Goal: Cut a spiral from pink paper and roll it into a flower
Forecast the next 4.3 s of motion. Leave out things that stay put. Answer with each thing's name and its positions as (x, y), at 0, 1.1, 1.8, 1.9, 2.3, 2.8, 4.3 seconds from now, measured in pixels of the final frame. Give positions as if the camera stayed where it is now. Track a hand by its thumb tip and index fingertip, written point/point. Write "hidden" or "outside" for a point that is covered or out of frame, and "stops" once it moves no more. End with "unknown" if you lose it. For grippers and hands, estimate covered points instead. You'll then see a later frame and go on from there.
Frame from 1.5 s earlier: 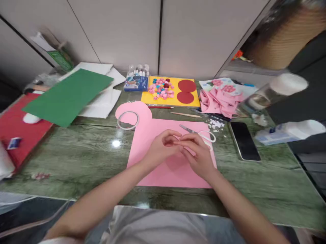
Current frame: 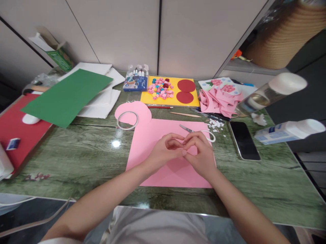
left hand: (188, 152)/(184, 141) (186, 150)/(183, 140) (183, 147)/(180, 137) (183, 146)/(179, 136) (187, 150)/(183, 140) (183, 145)/(177, 136) (184, 145)/(178, 136)
right hand: (180, 148)/(185, 151) (180, 147)/(183, 149) (181, 147)/(172, 143) (182, 145)/(174, 142) (180, 147)/(183, 149) (182, 145)/(178, 142) (182, 144)/(178, 142)

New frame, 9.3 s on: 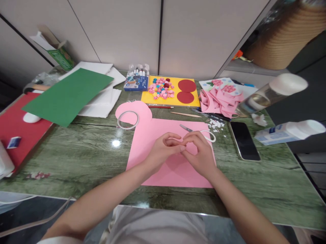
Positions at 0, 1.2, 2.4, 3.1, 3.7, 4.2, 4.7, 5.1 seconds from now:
left hand: (185, 147)/(180, 139) (186, 148)/(183, 139) (187, 151)/(184, 141) (182, 143)/(178, 133) (181, 147)/(180, 136) (184, 146)/(180, 135) (180, 150)/(181, 138) (187, 151)/(185, 140)
right hand: (181, 146)/(182, 146) (181, 146)/(185, 148) (181, 148)/(186, 150) (182, 145)/(174, 139) (179, 146)/(178, 144) (181, 146)/(182, 146) (179, 148)/(175, 147) (180, 148)/(184, 149)

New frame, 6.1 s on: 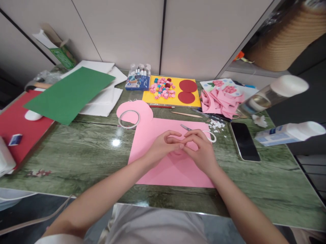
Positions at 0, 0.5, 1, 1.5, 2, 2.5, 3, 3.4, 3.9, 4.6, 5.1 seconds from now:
right hand: (181, 145)/(182, 144) (181, 146)/(181, 144) (183, 145)/(180, 143) (181, 145)/(181, 144) (183, 145)/(180, 142) (181, 146)/(187, 149) (183, 148)/(176, 143) (182, 146)/(179, 143) (182, 146)/(185, 148) (181, 146)/(181, 145) (181, 147)/(179, 144)

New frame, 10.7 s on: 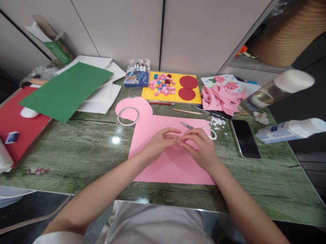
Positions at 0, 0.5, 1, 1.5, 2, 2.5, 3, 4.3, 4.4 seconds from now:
left hand: (182, 141)/(181, 132) (183, 144)/(181, 133) (184, 143)/(182, 134) (184, 144)/(180, 133) (183, 146)/(183, 135) (187, 146)/(185, 136) (184, 147)/(184, 137) (187, 147)/(185, 136) (188, 147)/(185, 137)
right hand: (182, 143)/(180, 140) (181, 146)/(179, 142) (182, 142)/(183, 140) (183, 143)/(182, 140) (182, 145)/(175, 140) (181, 145)/(183, 144) (181, 146)/(176, 144) (181, 145)/(184, 145) (181, 145)/(185, 146)

